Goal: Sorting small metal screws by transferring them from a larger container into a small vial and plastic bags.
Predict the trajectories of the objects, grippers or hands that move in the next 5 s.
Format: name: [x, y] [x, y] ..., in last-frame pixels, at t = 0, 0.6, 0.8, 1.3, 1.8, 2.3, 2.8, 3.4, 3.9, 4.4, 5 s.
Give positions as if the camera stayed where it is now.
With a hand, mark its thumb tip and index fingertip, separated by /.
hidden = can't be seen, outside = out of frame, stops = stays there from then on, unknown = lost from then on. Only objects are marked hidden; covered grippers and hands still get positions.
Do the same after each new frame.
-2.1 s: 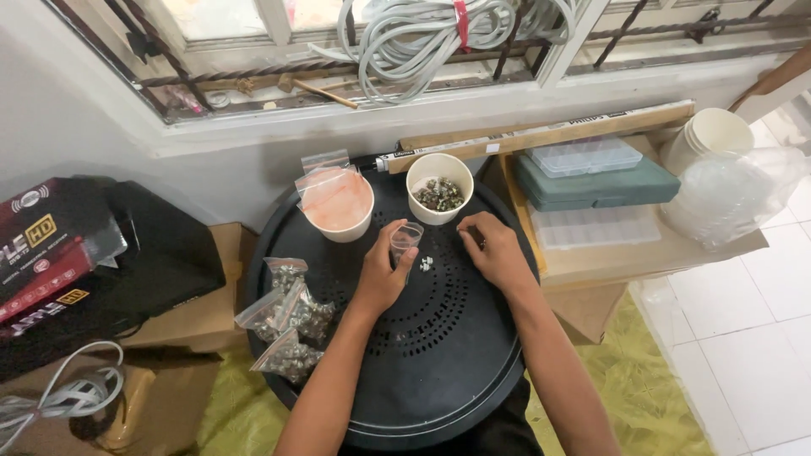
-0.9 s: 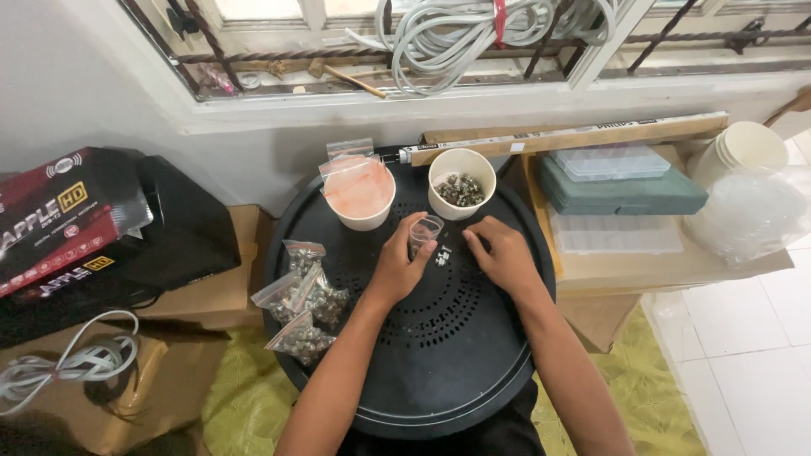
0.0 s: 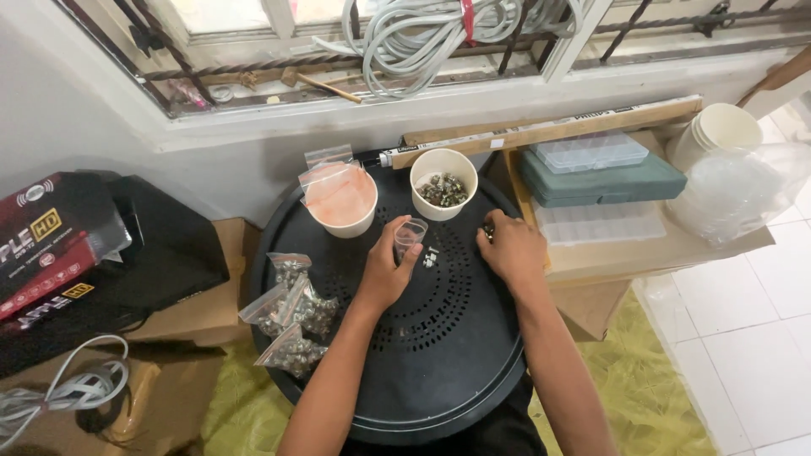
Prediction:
right hand: [480, 234]/[491, 224] [493, 225]/[493, 222] [502, 209]/[499, 210] [445, 247]/[452, 242] [444, 263]/[435, 242] [448, 256]/[435, 243] [482, 221]/[496, 208] [483, 232]/[492, 224] [467, 234]/[465, 225] [446, 241]/[434, 239] [445, 232]/[440, 242]

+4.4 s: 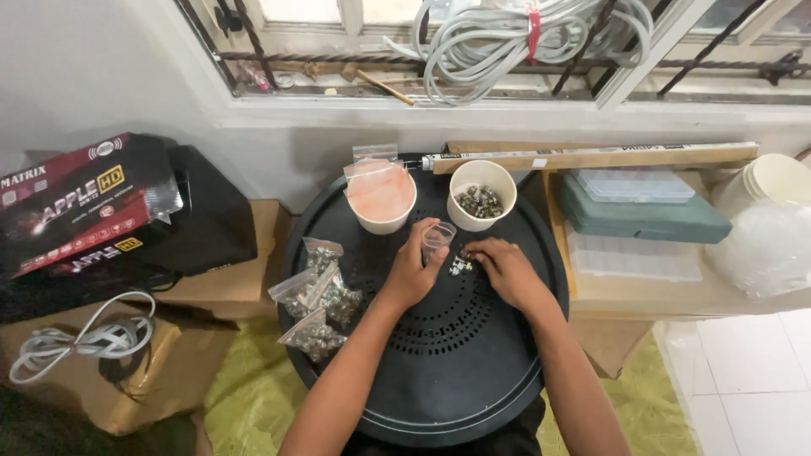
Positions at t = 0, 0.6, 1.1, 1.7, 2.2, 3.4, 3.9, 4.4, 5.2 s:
small clear plastic zip bag: [436, 241] [439, 241] [443, 245] stops
left hand: [445, 247]/[438, 222] [450, 250]/[441, 222] [458, 261]/[444, 227] [460, 261]/[454, 229] stops
right hand: [477, 254]/[465, 249] [477, 244]/[470, 254] [466, 259]/[460, 252] [476, 244]/[477, 235] [472, 248]/[475, 240] [463, 271]/[464, 260] [465, 272]/[464, 263] [472, 256]/[465, 253] [486, 243]/[479, 237]

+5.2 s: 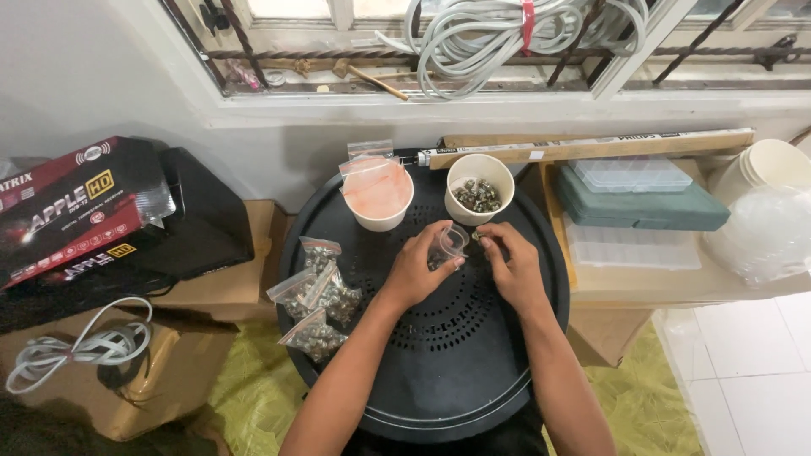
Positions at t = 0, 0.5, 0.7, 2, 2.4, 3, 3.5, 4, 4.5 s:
right hand: [486, 236]/[479, 230] [475, 247]/[459, 247] [475, 246]/[458, 248] [466, 265]/[458, 259] [469, 260]/[458, 250] [475, 251]/[469, 242] [486, 238]/[478, 225] [481, 238]/[477, 227] [469, 244]/[470, 236]

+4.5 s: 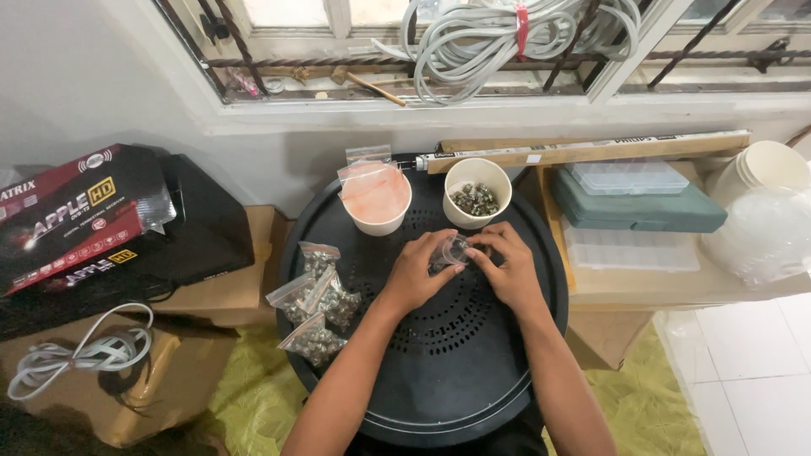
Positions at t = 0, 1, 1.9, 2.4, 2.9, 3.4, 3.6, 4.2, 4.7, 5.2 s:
right hand: [467, 248]/[468, 239] [487, 237]/[475, 240] [465, 266]/[462, 264] [466, 252]/[461, 248] [481, 243]/[470, 236] [478, 239]/[471, 238] [473, 245]/[470, 241] [470, 245]/[464, 241] [469, 259]/[465, 253] [458, 277]/[460, 273]

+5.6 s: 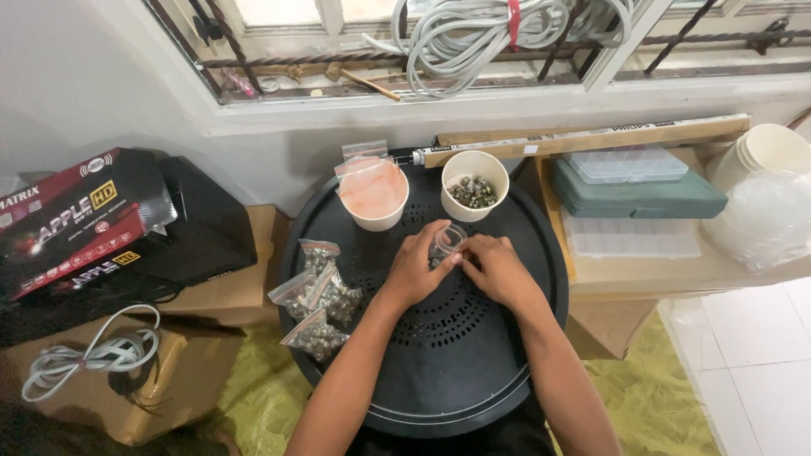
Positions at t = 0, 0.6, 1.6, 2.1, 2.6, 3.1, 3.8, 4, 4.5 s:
left hand: [458, 255]/[449, 223] [460, 256]/[449, 222] [462, 259]/[451, 219] [443, 245]/[436, 223] [454, 255]/[443, 228] stops
right hand: [461, 262]/[459, 256] [472, 241]/[469, 228] [471, 240]/[460, 233] [485, 232]/[472, 228] [484, 230]/[476, 221] [469, 187]/[465, 178] [458, 190]/[458, 186] [455, 189]/[457, 186] [468, 169]/[468, 163]

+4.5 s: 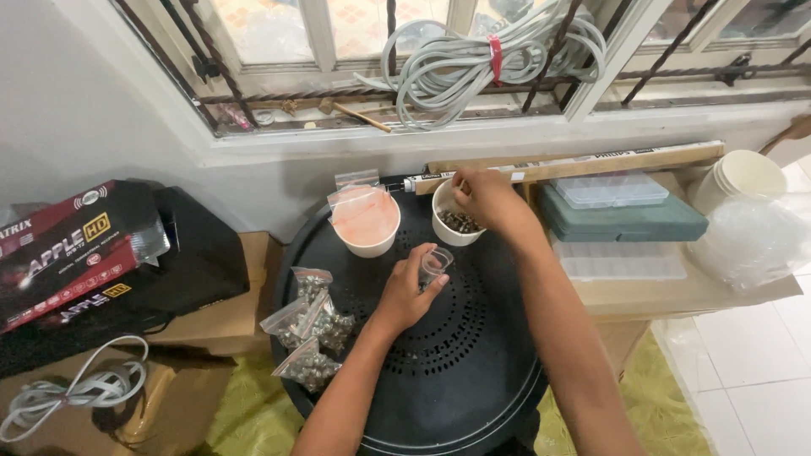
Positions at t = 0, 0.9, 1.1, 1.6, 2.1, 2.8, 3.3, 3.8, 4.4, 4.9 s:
small metal screw: [459, 187] [492, 259] [495, 259] hidden hidden hidden [498, 261] stops
right hand: [458, 193]/[458, 187] [492, 265]/[490, 256] [490, 263]/[492, 248] [482, 219]/[483, 202] [455, 212]/[458, 213] [453, 213]/[454, 212] [462, 204]/[463, 201] [510, 245]/[507, 239] [503, 260]/[502, 254] [504, 232]/[502, 233]

